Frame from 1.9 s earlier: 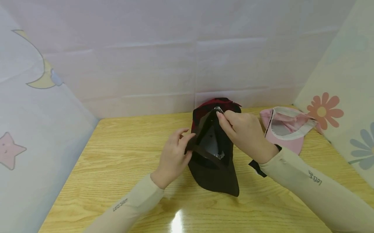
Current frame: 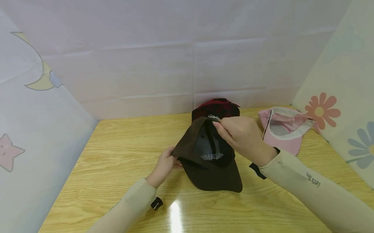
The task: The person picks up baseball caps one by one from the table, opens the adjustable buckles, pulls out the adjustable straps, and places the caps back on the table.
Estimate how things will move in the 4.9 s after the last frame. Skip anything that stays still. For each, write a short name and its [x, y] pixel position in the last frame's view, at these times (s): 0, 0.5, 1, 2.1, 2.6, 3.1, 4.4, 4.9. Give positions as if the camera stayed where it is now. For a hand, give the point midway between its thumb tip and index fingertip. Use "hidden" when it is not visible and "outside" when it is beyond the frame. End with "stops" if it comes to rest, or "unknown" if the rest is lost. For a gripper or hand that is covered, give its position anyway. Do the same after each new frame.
dark brown baseball cap: [207, 154] [205, 155] [200, 149] [195, 141] [194, 138] [194, 139] [191, 133] [183, 131]
left hand: [185, 153] [184, 152] [178, 148] [171, 143] [169, 142] [168, 141] [186, 160] [179, 157]
right hand: [227, 132] [220, 142] [218, 148] [232, 140] [229, 153] [226, 165] [218, 164] [214, 163]

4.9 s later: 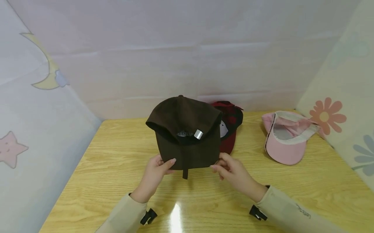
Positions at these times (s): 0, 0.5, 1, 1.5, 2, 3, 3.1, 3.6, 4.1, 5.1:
dark brown baseball cap: [186, 133] [178, 134] [173, 136] [167, 138] [163, 140] [157, 143] [156, 143] [153, 144] stops
left hand: [181, 158] [175, 158] [171, 158] [165, 159] [162, 160] [156, 160] [155, 161] [152, 161] [149, 160] [134, 152]
right hand: [216, 165] [222, 166] [227, 167] [227, 167] [228, 168] stops

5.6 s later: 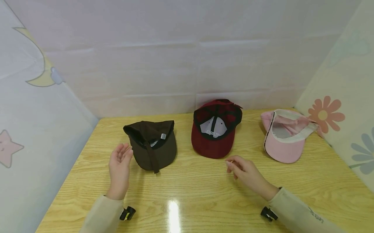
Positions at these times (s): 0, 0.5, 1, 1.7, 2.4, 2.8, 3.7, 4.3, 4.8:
left hand: [129, 147] [136, 148] [138, 149] [142, 151] [145, 152] [145, 152] [146, 152] [146, 152] [150, 152]
right hand: [230, 164] [234, 157] [237, 153] [235, 150] [233, 145] [231, 144] [241, 136] [244, 137] [245, 137]

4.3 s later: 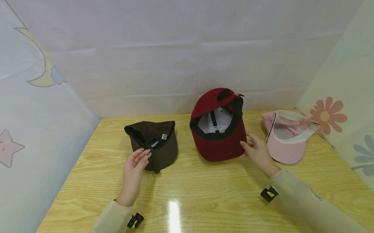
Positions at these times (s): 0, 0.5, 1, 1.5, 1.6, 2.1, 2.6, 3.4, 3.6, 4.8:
dark red baseball cap: [218, 125] [218, 125] [217, 127] [216, 128] [217, 128] [216, 129] [211, 133] [206, 137] [206, 138] [208, 132]
left hand: [147, 153] [151, 153] [156, 153] [159, 153] [160, 153] [162, 154] [172, 152] [175, 142] [179, 140] [187, 135]
right hand: [245, 138] [247, 138] [249, 140] [250, 142] [250, 142] [252, 143] [249, 145] [248, 147] [248, 147] [253, 140]

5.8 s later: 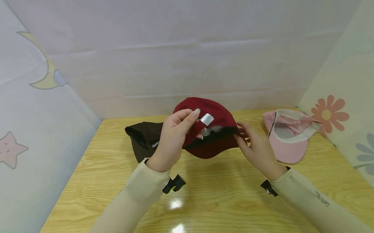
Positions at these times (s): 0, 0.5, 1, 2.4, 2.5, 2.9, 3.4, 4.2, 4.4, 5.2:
dark red baseball cap: [207, 127] [200, 137] [207, 134] [217, 147] [217, 148] [217, 151] [218, 156] [219, 157] [219, 155] [217, 160]
left hand: [204, 117] [205, 111] [211, 114] [213, 119] [214, 119] [216, 124] [215, 130] [214, 129] [213, 127] [213, 126]
right hand: [241, 131] [233, 127] [227, 124] [228, 119] [227, 119] [225, 120] [223, 124] [226, 125] [224, 122] [225, 130]

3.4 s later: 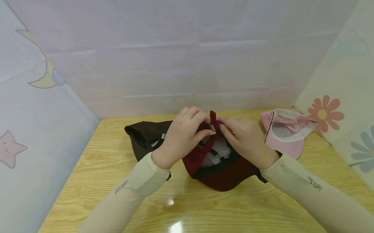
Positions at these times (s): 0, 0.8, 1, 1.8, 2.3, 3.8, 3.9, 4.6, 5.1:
right hand: [223, 123] [226, 124] [223, 121] [225, 129] [226, 129] [226, 127] [226, 127] [228, 129] [229, 130]

